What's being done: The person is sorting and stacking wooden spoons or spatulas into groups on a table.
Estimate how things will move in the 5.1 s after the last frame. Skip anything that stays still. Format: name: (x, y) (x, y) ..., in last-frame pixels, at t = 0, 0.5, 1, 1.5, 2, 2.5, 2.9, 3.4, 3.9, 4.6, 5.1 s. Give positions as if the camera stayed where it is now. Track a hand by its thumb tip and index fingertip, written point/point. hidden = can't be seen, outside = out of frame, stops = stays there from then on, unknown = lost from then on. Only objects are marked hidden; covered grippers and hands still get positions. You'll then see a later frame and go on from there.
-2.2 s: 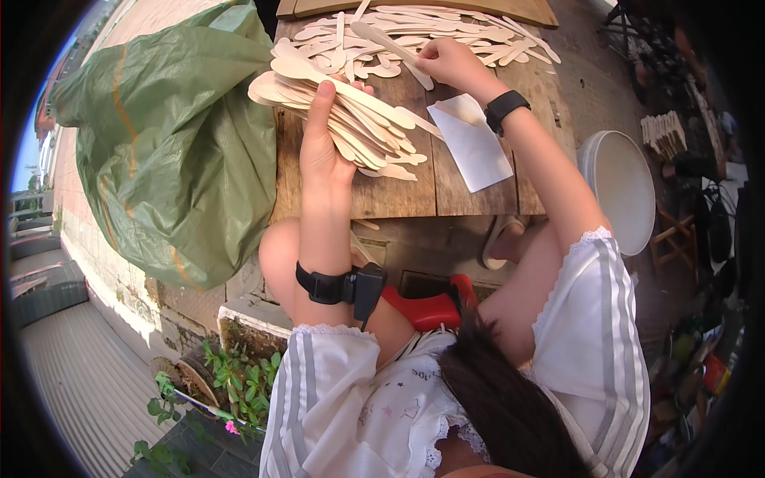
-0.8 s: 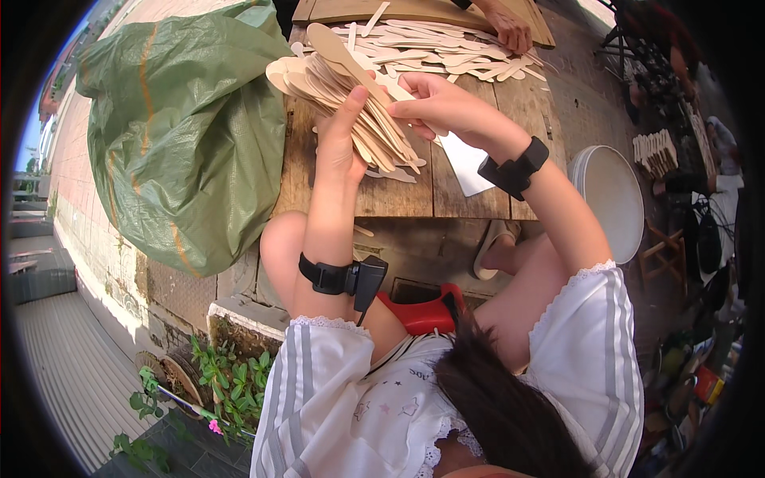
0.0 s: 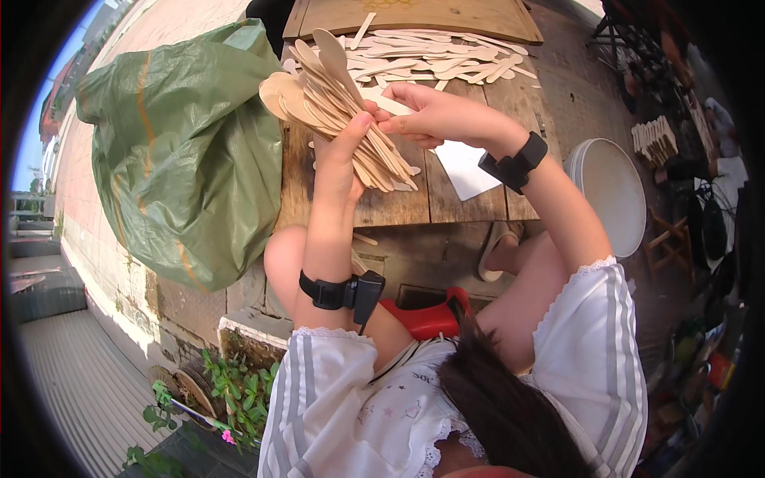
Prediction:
large bundle of wooden spoons: (337, 119) (333, 112) (338, 126) (307, 125) (314, 128) (326, 127) (335, 128) (340, 130) (350, 133) (318, 133) (320, 133)
white paper sheet: (466, 167) (466, 167) (466, 167) (464, 159) (484, 156) (485, 162) (485, 162) (485, 162) (485, 162) (486, 183) (481, 166)
broken spoon bowl piece: hidden hidden hidden hidden hidden (501, 137) (509, 134) (520, 130) hidden hidden hidden
broken wooden spoon pieces: (421, 144) (421, 144) (421, 144) (421, 144) (421, 144) (421, 144) (421, 144) (421, 144) (421, 144) (427, 144) (443, 65)
left hand: (364, 118)/(366, 103) (361, 114)/(353, 96) (344, 110)/(336, 97) (297, 111)/(299, 91) (303, 109)/(304, 97) (321, 111)/(323, 98) (331, 112)/(332, 103) (335, 112)/(336, 101) (330, 119)/(337, 103) (304, 115)/(307, 99) (304, 116)/(308, 103)
right hand: (383, 128)/(389, 122) (369, 128)/(370, 98) (395, 104)/(394, 85) (460, 126)/(461, 118) (465, 136)/(471, 119) (494, 101)/(496, 98) (490, 144)/(495, 127) (521, 142)/(541, 135) (626, 161)/(633, 157) (460, 150)/(462, 141) (471, 87)/(469, 84)

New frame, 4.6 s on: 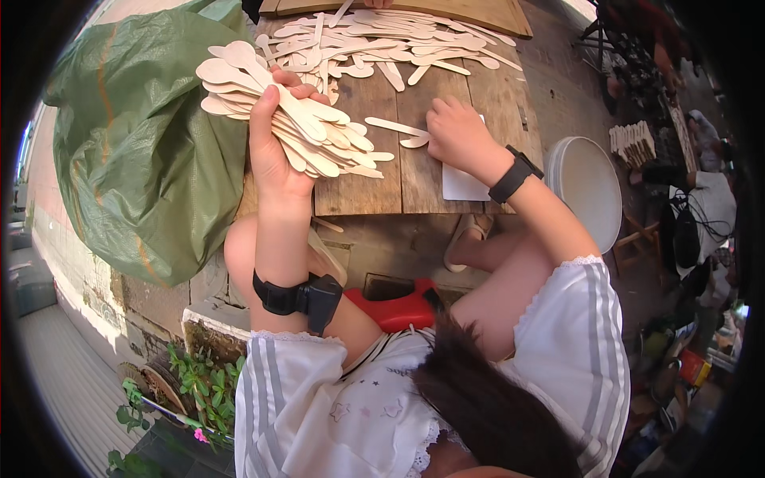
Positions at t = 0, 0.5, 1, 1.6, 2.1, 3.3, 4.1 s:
large bundle of wooden spoons: (287, 112) (289, 112) (277, 122) (178, 146) (186, 144) (193, 142) (201, 140)
white paper sheet: (464, 173) (464, 156) stops
broken wooden spoon pieces: (402, 129) (428, 48) (597, 183) hidden hidden hidden hidden
bunch of split wooden spoons: hidden hidden hidden (342, 161) (341, 151) (339, 131) (341, 164)
left hand: (273, 91)/(277, 74) (272, 92)/(278, 78) (258, 107)/(274, 60) (172, 156)/(171, 93) (163, 159)/(162, 96) (162, 146)/(167, 89) (166, 137)/(168, 77)
right hand: (437, 137)/(441, 128) (458, 73)/(455, 70) (609, 199)/(608, 198) (435, 136)/(437, 90) (354, 158)/(355, 133) (351, 142)/(359, 136) (361, 194)/(381, 174)

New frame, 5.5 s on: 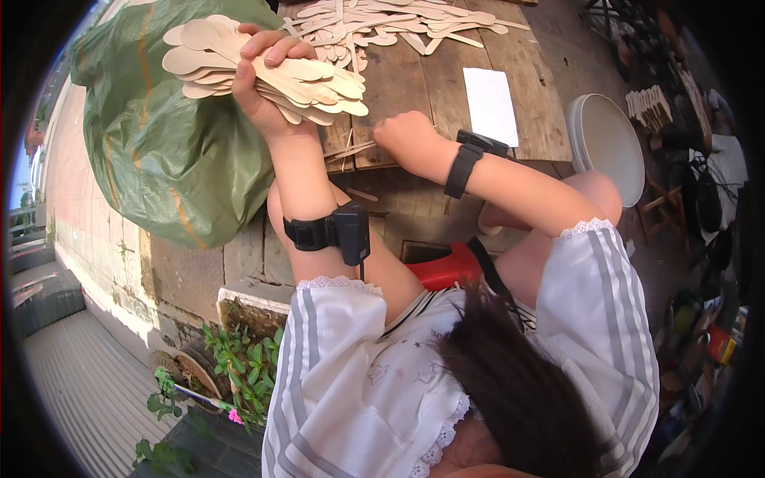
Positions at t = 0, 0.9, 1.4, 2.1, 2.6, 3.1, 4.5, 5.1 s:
large bundle of wooden spoons: (265, 72) (257, 77) (283, 64) (281, 65) (275, 71) (277, 78) (458, 40) (439, 98)
bunch of split wooden spoons: (353, 151) (537, 51) hidden hidden hidden hidden hidden hidden
short wood chip: hidden (398, 107) (398, 107) (384, 147) (375, 172) hidden hidden hidden
left hand: (243, 69)/(243, 32) (224, 80)/(229, 42) (268, 56)/(270, 28) (261, 53)/(262, 23) (232, 63)/(244, 29) (226, 63)/(238, 30) (494, 81)/(473, 50) (455, 111)/(442, 78)
right hand: (397, 143)/(394, 141) (550, 87)/(553, 83) (622, 141)/(630, 132) (397, 163)/(389, 118) (393, 171)/(379, 153) (361, 169)/(348, 163) (622, 132)/(625, 109) (433, 121)/(443, 66)

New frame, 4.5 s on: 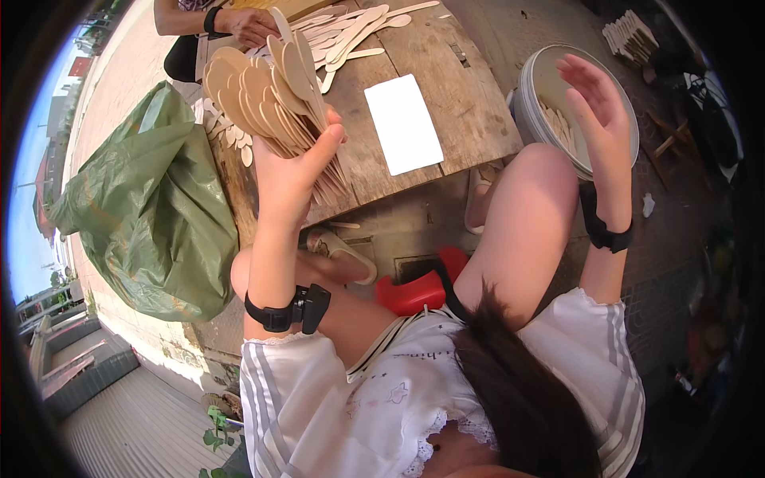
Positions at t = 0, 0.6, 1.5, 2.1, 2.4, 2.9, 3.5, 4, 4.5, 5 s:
large bundle of wooden spoons: (281, 110) (309, 157) (306, 134) (300, 137) (293, 147) (92, 57) (112, 53) (112, 51) (98, 88) outside
left hand: (335, 131)/(310, 102) (356, 150)/(327, 124) (369, 143)/(349, 105) (367, 146)/(359, 125) (373, 157)/(361, 133) (345, 145)/(322, 99) (306, 162)/(321, 129) (290, 159)/(302, 144) (285, 157)/(293, 149) (289, 153)/(293, 147)
right hand: (559, 95)/(560, 59) (313, 188)/(301, 128) (314, 155)/(322, 108) (311, 164)/(301, 110) (316, 162)/(316, 128) outside outside outside outside outside

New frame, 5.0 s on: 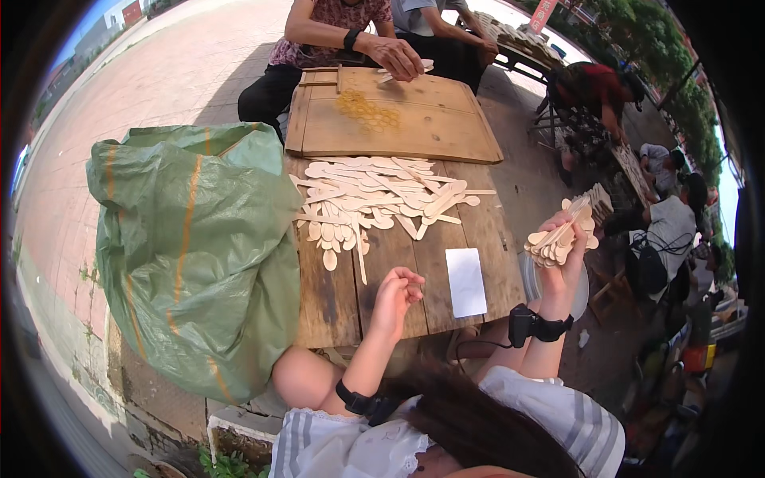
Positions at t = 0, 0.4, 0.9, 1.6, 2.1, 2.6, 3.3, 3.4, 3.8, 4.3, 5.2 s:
large bundle of wooden spoons: (564, 233) (464, 101) (436, 99) (259, 96) (259, 96) (259, 96) (259, 96) (259, 96) hidden hidden hidden
small bunch of wooden spoons: (412, 69) (412, 69) (412, 69) (412, 69) (443, 81) (470, 114) (438, 150) (422, 175) (412, 331) (500, 450) hidden
left hand: (406, 281)/(409, 278) (402, 279)/(405, 275) (398, 277)/(402, 274) (395, 276)/(400, 274) (398, 277)/(405, 274) (404, 276)/(409, 274) (402, 277)/(407, 270) (403, 275)/(395, 256) (467, 372)/(458, 312) (555, 458)/(555, 427) (491, 323)/(474, 329)
right hand: (575, 223)/(568, 212) (463, 97)/(470, 93) (444, 88)/(446, 83) (368, 109)/(394, 99) (434, 82)/(465, 74) (435, 114)/(447, 107) (413, 171)/(412, 186) (404, 198)/(409, 212) (410, 322)/(408, 309) (457, 381)/(458, 362) (447, 327)/(433, 316)

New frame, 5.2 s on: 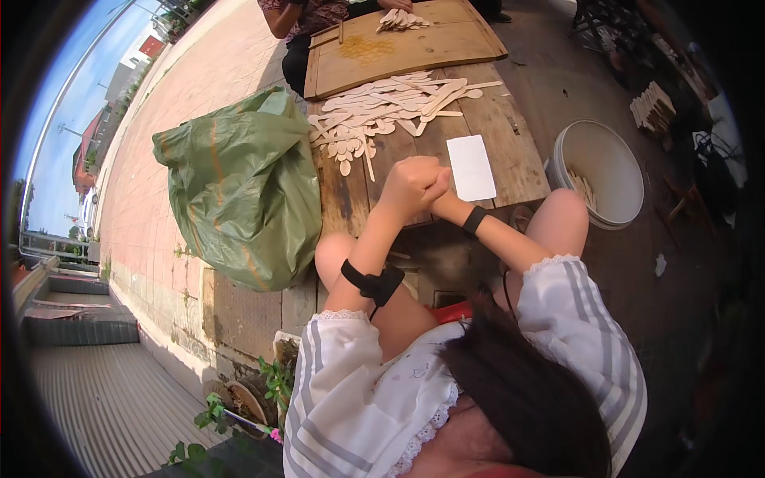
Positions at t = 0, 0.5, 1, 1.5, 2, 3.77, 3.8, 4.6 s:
small bunch of wooden spoons: hidden hidden (462, 134) (467, 127) (475, 128) (451, 149) (446, 148) (457, 147)
loose wooden spoon: hidden hidden hidden (316, 126) (329, 141) (329, 163) stops
left hand: (453, 187)/(436, 194) (437, 169)/(427, 175) (323, 145)/(317, 131) (327, 145)/(327, 144) (333, 178)/(333, 167) (265, 412)/(316, 432) (270, 428)/(320, 446) (384, 131)/(389, 135)
right hand: (401, 191)/(390, 184) (399, 189)/(400, 180) (446, 134)/(457, 148) (452, 129)/(463, 142) (456, 125)/(466, 140) (435, 145)/(440, 152) (434, 146)/(439, 153) (441, 149)/(446, 151)

